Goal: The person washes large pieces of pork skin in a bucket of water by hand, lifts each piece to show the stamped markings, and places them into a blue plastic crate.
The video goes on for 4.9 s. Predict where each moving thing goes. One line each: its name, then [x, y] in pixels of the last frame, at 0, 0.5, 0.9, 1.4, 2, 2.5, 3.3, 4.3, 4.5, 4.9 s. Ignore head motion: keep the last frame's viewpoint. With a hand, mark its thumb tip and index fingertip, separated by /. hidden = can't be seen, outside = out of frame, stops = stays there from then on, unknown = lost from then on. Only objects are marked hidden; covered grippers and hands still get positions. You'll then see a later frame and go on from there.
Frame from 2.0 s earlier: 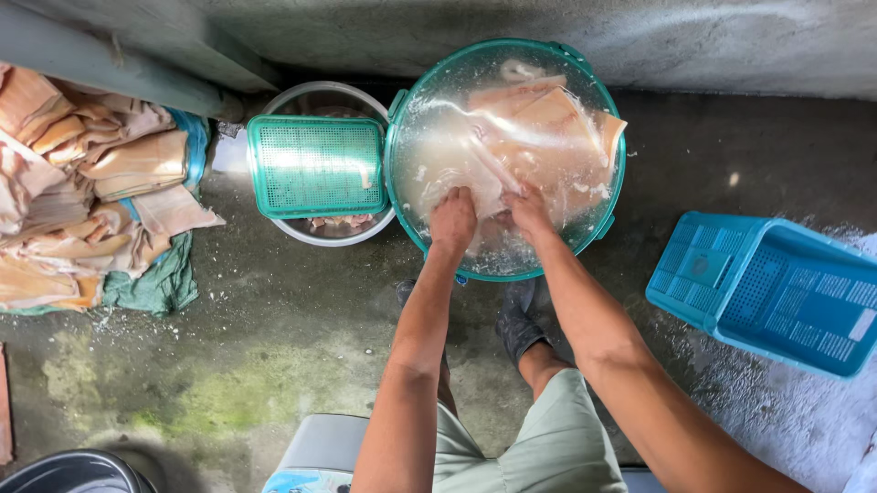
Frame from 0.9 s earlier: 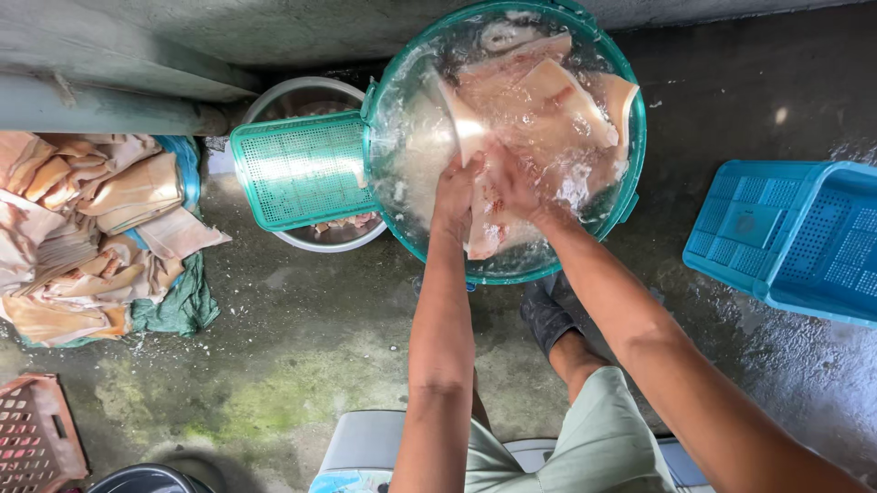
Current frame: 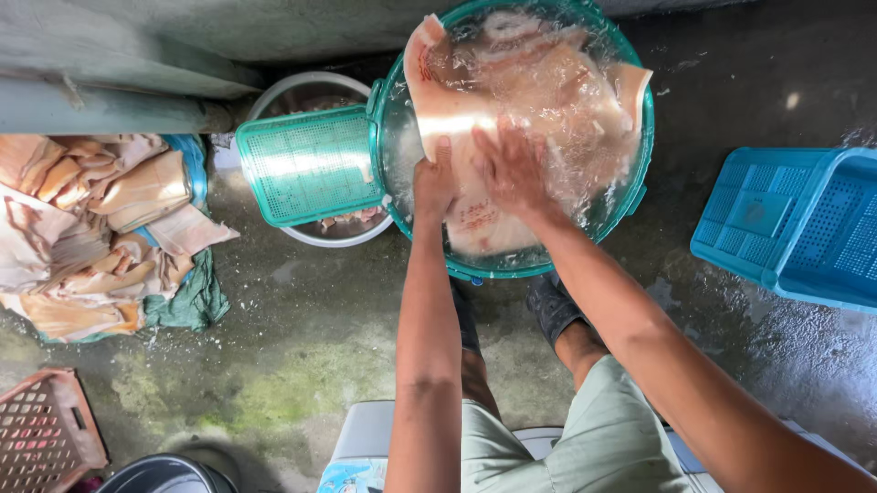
pork skin stamped 30321: [473, 151] [478, 151] [485, 162] [471, 157] [452, 148] [449, 140] [450, 121] [437, 137] [434, 133] hidden
pale pork skin piece: [573, 93] [576, 93] [579, 93] [582, 93] [508, 157] [491, 167] [497, 145] [481, 152] [481, 156] [460, 116]
red-streaked pork skin stamped 29064: hidden hidden hidden hidden hidden [580, 102] [564, 90] [552, 142] [552, 145] [536, 137]
left hand: [448, 138]/[453, 156] [454, 141]/[444, 123] [471, 163]/[463, 154] [430, 147]/[441, 150] [475, 184]/[456, 162] [465, 164]/[442, 141] [483, 172]/[467, 150] [466, 169]/[463, 159] [466, 165]/[463, 160] [451, 159]/[465, 161]
right hand: [476, 159]/[478, 133] [496, 155]/[497, 138] [527, 135]/[515, 137] [638, 93]/[622, 73] [507, 148]/[533, 118] [500, 150]/[503, 141] [576, 101]/[578, 94] [537, 175]/[605, 127] [519, 123]/[534, 106] [574, 136]/[587, 108]

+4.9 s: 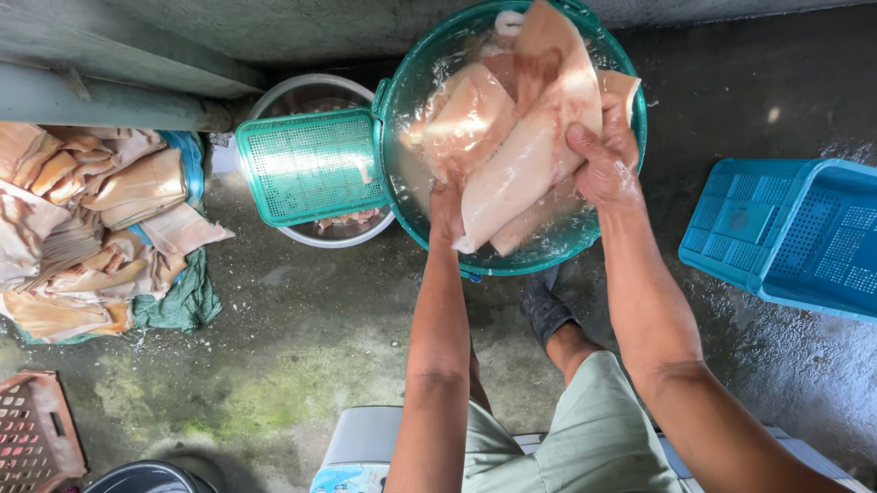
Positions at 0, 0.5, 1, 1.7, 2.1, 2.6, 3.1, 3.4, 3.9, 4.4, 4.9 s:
pork skin stamped 280: [619, 96] [619, 96] [619, 96] [619, 96] [607, 114] [606, 103] [603, 139] [485, 184] [475, 195] [534, 183] [482, 166]
red-streaked pork skin stamped 29064: [537, 134] [504, 127] [501, 145] [479, 136] [487, 145] [512, 145] [466, 98] [466, 98] [466, 98] [466, 98] hidden
left hand: [455, 159]/[467, 164] [456, 155]/[461, 162] [482, 183]/[461, 169] [462, 178]/[426, 187] [470, 186]/[446, 182] [486, 171]/[469, 158] [448, 171]/[499, 149] [406, 192]/[445, 170] [424, 180]/[452, 163] [578, 167]/[566, 133] [532, 180]/[502, 133]
right hand: [573, 132]/[585, 107] [475, 192]/[473, 151] [482, 138]/[483, 106] [505, 104]/[496, 89] [592, 125]/[648, 89] [595, 98]/[603, 96] [521, 198]/[522, 180] [496, 161]/[503, 126] [512, 118]/[524, 103] [573, 155]/[550, 129] [512, 153]/[513, 143]

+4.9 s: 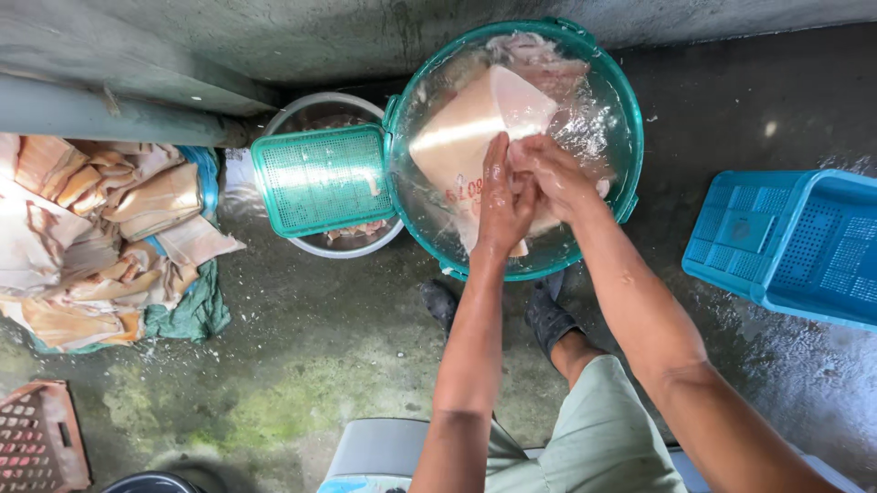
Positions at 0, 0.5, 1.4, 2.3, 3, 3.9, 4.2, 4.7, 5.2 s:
pork skin stamped 280: [477, 148] [476, 113] [485, 185] [476, 173] [494, 159] [485, 144] [474, 156] [487, 163] [496, 141]
left hand: [532, 176]/[503, 130] [474, 165]/[430, 161] [466, 176]/[446, 154] [449, 172]/[446, 160] [461, 166]/[430, 168] [454, 153]/[469, 173] [466, 161]/[465, 166] [466, 172]/[445, 170] [474, 185]/[451, 152]
right hand: [513, 150]/[514, 142] [476, 149]/[482, 129] [519, 155]/[530, 147] [515, 160]/[505, 145] [516, 133]/[503, 115] [461, 174]/[457, 143] [483, 143]/[493, 126] [506, 156]/[512, 130] [550, 163]/[554, 126]

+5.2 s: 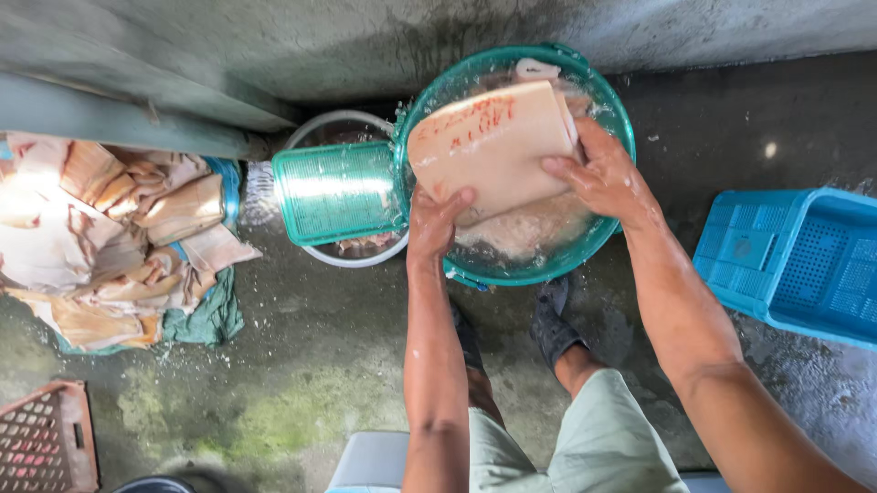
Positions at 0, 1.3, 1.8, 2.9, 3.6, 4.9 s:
pork skin stamped 280: [493, 148] [528, 138] [543, 119] [585, 150] [806, 286] [702, 325]
left hand: [473, 191]/[453, 161] [500, 167]/[495, 140] [524, 174]/[525, 151] [549, 185]/[547, 157] [788, 291]/[789, 264] [721, 318]/[725, 308]
right hand: [546, 171]/[549, 137] [567, 157]/[584, 115] [597, 144]/[616, 103] [628, 193]/[652, 169] [803, 342]/[846, 330] [693, 342]/[702, 344]

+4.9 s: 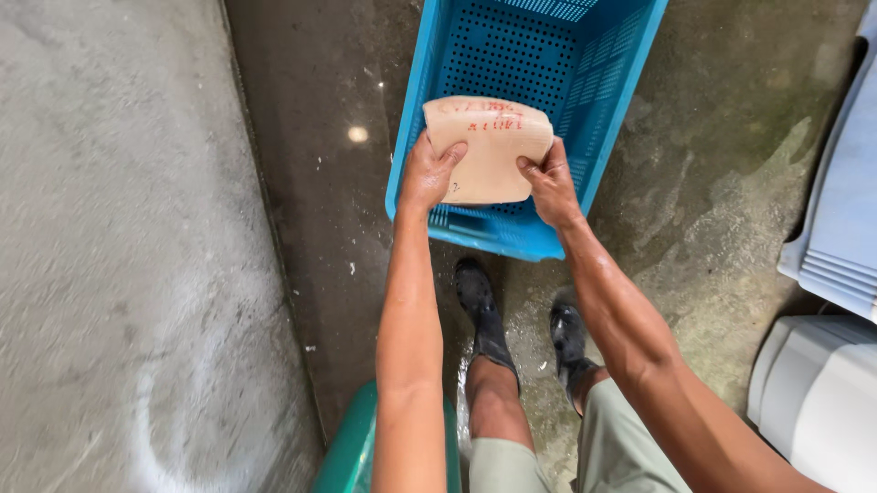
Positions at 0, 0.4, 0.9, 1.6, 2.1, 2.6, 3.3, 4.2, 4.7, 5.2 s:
blue plastic crate: [523, 96] [523, 96] [523, 96] [481, 125] [466, 127] [472, 137] [409, 146] stops
pork skin stamped 280: [486, 148] [462, 144] [427, 129] stops
pork skin stamped 30321: hidden hidden hidden hidden hidden hidden hidden [359, 439] [336, 439] [350, 408]
left hand: [466, 145]/[454, 123] [441, 140]/[424, 117] [421, 148]/[413, 126] [400, 168]/[389, 135] [394, 191]/[380, 158] [402, 208]/[385, 177] [321, 353]/[289, 351] [358, 444]/[365, 422] [333, 449]/[327, 440] [354, 420]/[346, 416]
right hand: [518, 156]/[527, 136] [487, 146]/[495, 129] [517, 144]/[522, 121] [568, 151]/[573, 120] [556, 147]/[557, 114] [558, 162]/[559, 129] [350, 325]/[324, 321] [341, 458]/[333, 442] [309, 436]/[272, 416] [316, 415]/[288, 413]

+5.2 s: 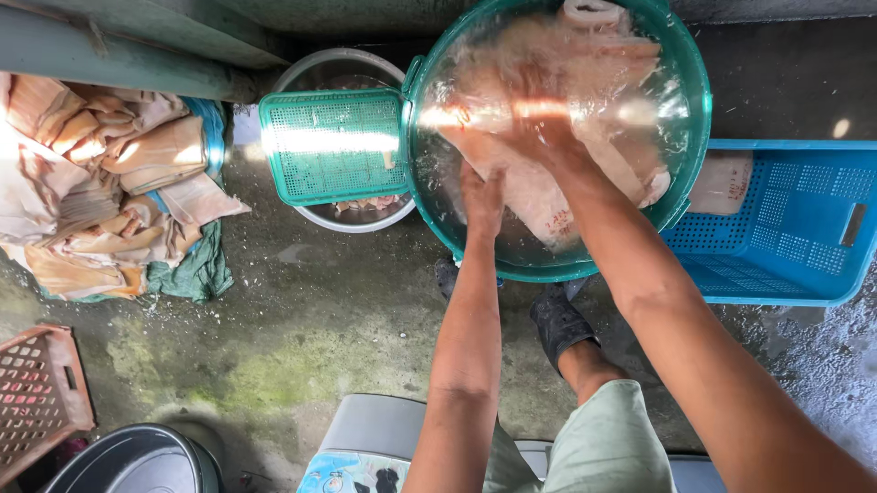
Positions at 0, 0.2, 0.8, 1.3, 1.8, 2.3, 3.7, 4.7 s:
pork skin stamped 30321: [518, 162] [523, 156] [522, 156] [516, 165] [527, 177] [548, 133] [625, 79] [612, 111]
left hand: [502, 166]/[483, 147] [500, 165]/[483, 148] [492, 151]/[488, 163] [490, 157]/[471, 148] [486, 156]/[465, 146] [469, 170]/[465, 163] [570, 169]/[568, 134] [553, 145]/[550, 126]
right hand: [503, 115]/[508, 78] [519, 79]/[518, 41] [543, 136]/[570, 114] [529, 131]/[531, 126] [547, 155]/[556, 143] [593, 159]/[603, 134] [662, 150]/[681, 78] [619, 146]/[634, 119]

